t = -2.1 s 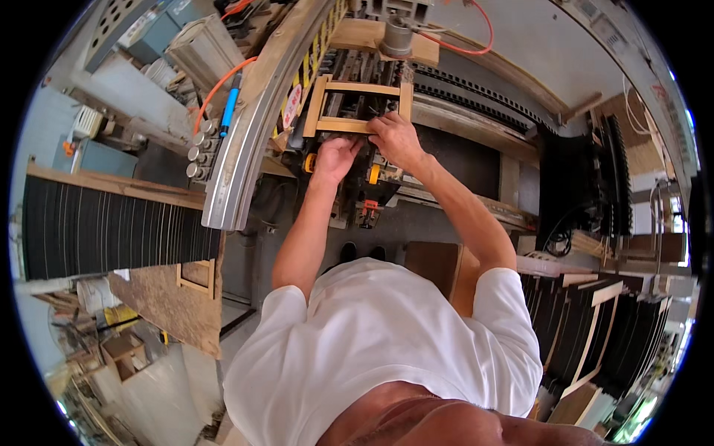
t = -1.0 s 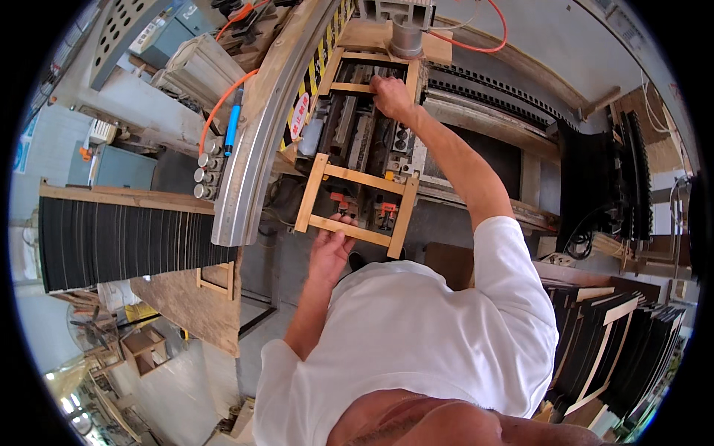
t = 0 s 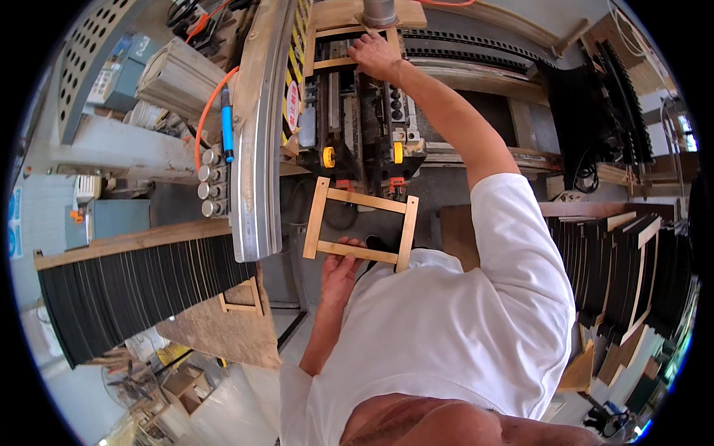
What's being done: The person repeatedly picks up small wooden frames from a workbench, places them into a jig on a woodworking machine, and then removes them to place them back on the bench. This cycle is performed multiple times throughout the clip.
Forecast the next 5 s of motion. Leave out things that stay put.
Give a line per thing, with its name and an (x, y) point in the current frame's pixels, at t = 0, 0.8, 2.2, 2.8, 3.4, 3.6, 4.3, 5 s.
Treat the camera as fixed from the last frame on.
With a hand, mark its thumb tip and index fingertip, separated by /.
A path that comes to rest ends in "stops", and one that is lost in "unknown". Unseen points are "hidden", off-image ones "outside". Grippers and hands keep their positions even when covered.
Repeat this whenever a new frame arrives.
small wooden frame: (360, 225) (327, 252) (239, 298) stops
small wooden frame: (351, 50) (344, 41) hidden hidden (355, 57) (355, 57) (355, 50) (356, 81)
small wooden frame: (644, 277) hidden hidden hidden (634, 268) (640, 242) (558, 200) (362, 85)
left hand: (351, 255)/(347, 239) (334, 259)/(327, 249) (242, 304)/(242, 302) (265, 296)/(261, 298) (275, 280)/(263, 276) (327, 258)/(323, 250) (347, 59)/(353, 67) (368, 119)/(365, 106)
right hand: (361, 65)/(355, 50) (365, 63)/(359, 47) (386, 222)/(386, 221) (395, 244)/(398, 242) (610, 259)/(624, 257) (634, 283)/(642, 281) (548, 268)/(556, 262) (381, 112)/(380, 102)

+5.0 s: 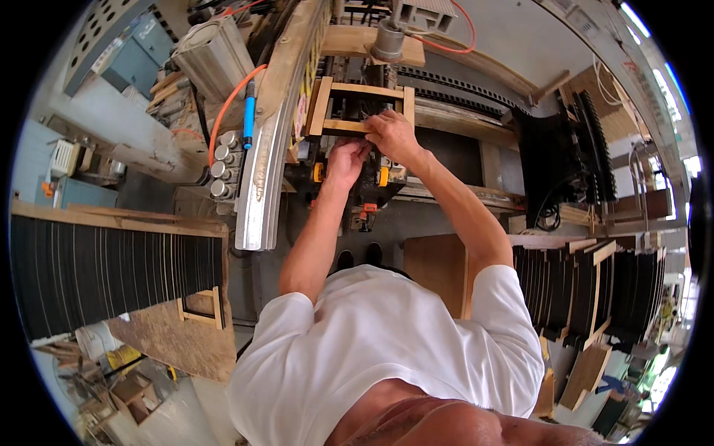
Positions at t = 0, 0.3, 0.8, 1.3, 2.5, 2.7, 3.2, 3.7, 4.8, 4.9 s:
small wooden frame: (355, 106) (354, 124) (352, 158) (357, 206) (327, 238) (334, 235) (317, 242) (289, 283) (202, 303) (200, 303)
small wooden frame: (361, 110) (357, 107) (357, 91) (352, 81) (352, 74) (355, 74) (347, 74) (344, 77) hidden hidden
left hand: (358, 143)/(357, 130) (346, 134)/(348, 128) (342, 187)/(339, 176) (341, 240)/(340, 227) (318, 262)/(316, 254) (322, 259)/(322, 252) (313, 262)/(314, 256) (294, 289)/(292, 282) (207, 315)/(206, 316) (207, 309)/(206, 312)
right hand: (373, 137)/(374, 128) (365, 135)/(365, 121) (359, 113)/(360, 103) (353, 105)/(352, 96) (356, 89)/(351, 83) (357, 90)/(352, 85) (353, 90)/(345, 78) (359, 93)/(355, 76) (353, 257)/(353, 254) (357, 261)/(358, 258)

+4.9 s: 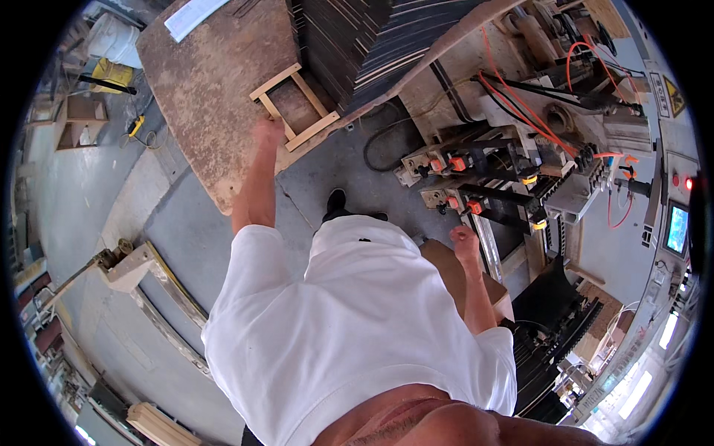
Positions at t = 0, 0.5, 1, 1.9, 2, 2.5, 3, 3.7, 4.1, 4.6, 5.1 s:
small wooden frame: hidden hidden hidden (588, 185) (588, 185) (575, 150) (569, 184) (572, 194) (563, 225) (558, 235) (545, 229)
small wooden frame: hidden hidden hidden (547, 391) (543, 392) (576, 372) (583, 256) (577, 188) (580, 168) (580, 169) (580, 162)
left hand: (282, 117)/(272, 117) (294, 152)/(287, 146) (294, 152)/(285, 142) (461, 197)/(463, 188) (499, 201)/(501, 193) (564, 129)/(557, 129) (543, 169)/(543, 173) (540, 182)/(542, 176) (510, 210)/(514, 199) (502, 222)/(506, 211) (488, 223)/(492, 212)
right hand: (451, 233)/(453, 232) (435, 241)/(436, 241) (437, 251)/(437, 252) (528, 393)/(529, 397) (523, 400)/(525, 402) (546, 371)/(550, 375) (555, 261)/(560, 260) (556, 196)/(560, 194) (562, 175)/(562, 170) (562, 176)/(562, 170) (564, 168)/(565, 162)

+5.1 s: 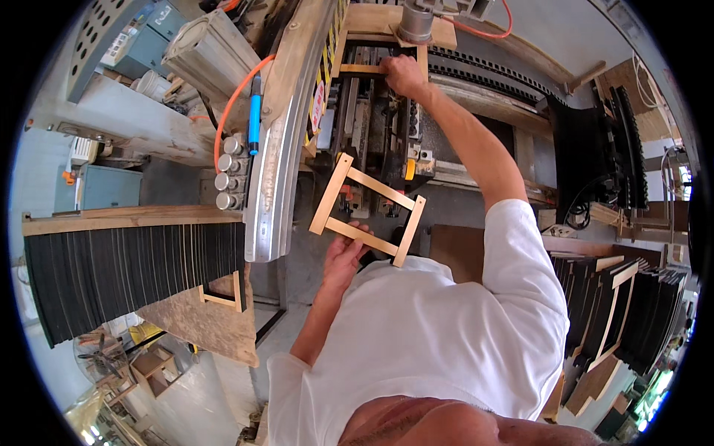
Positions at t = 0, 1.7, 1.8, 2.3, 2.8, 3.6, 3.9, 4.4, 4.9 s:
small wooden frame: (367, 210) (340, 251) (337, 252) (297, 298) (225, 326) (220, 284) (218, 290) stops
left hand: (359, 240)/(358, 224) (332, 266)/(328, 258) (331, 268)/(327, 259) (299, 305)/(296, 299) (232, 326)/(230, 321) (226, 289)/(229, 290) (226, 296)/(220, 293) (348, 251)/(347, 242) (372, 92)/(371, 96)
right hand: (391, 75)/(385, 70) (387, 75)/(384, 62) (390, 75)/(385, 62) (394, 69)/(396, 61) (365, 95)/(373, 88) (379, 248)/(382, 245) (409, 265)/(415, 254) (606, 318)/(613, 317) (585, 318)/(595, 314)

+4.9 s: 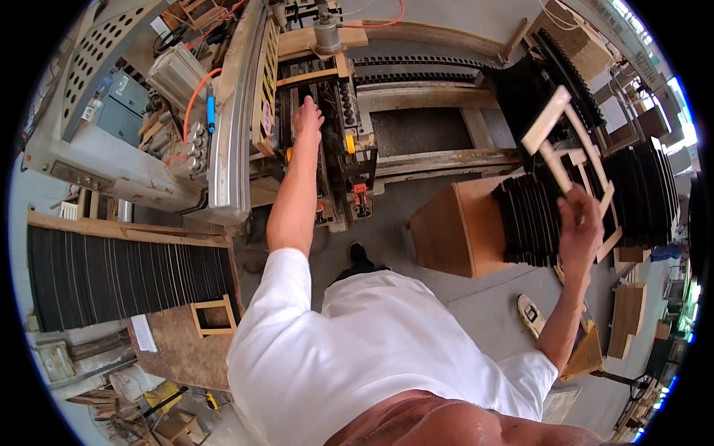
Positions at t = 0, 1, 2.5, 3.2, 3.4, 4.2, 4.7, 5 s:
small wooden frame: (309, 69) hidden (316, 187) (319, 217) (318, 219) (304, 280) (240, 347) (213, 334)
small wooden frame: (571, 154) (319, 97) (309, 70) (308, 70) (308, 68) (304, 68) (311, 69) (311, 69)
left hand: (308, 98)/(310, 104) (318, 126)/(317, 118) (315, 229)/(313, 219) (321, 246)/(318, 240) (321, 247)/(319, 242) (311, 283)/(308, 279) (251, 351)/(249, 346) (222, 341)/(220, 337)
right hand: (563, 201)/(571, 191) (330, 121)/(326, 110) (317, 83)/(308, 75) (313, 82)/(306, 74) (313, 80)/(305, 73) (313, 81)/(306, 67) (303, 81)/(307, 64) (319, 152)/(317, 143)

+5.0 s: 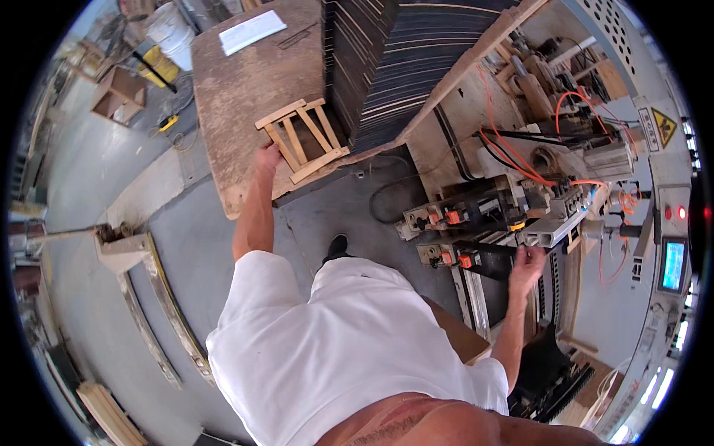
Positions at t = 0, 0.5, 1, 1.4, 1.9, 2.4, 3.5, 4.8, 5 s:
small wooden frame: (297, 139) (313, 129) (319, 132) (327, 148) (332, 143) stops
small wooden frame: (568, 214) (568, 214) (568, 214) (568, 214) (568, 214) (564, 214) (544, 229) (483, 247) (474, 238)
small wooden frame: outside outside outside outside (508, 445) (551, 394) (555, 227) (564, 212) (565, 212)
left hand: (276, 143)/(279, 138) (306, 141)/(292, 133) (325, 164)/(319, 154) (334, 161)/(328, 143) (478, 259)/(478, 254) (561, 210)/(548, 207) (528, 232)/(531, 228) (454, 248)/(459, 238) (448, 241)/(451, 230)
right hand: (523, 248)/(530, 246) (467, 282)/(472, 283) (458, 312)/(463, 310) (493, 369)/(502, 368) outside (520, 412)/(528, 413) (543, 247)/(549, 243) (557, 225)/(562, 218) (559, 225)/(564, 218)

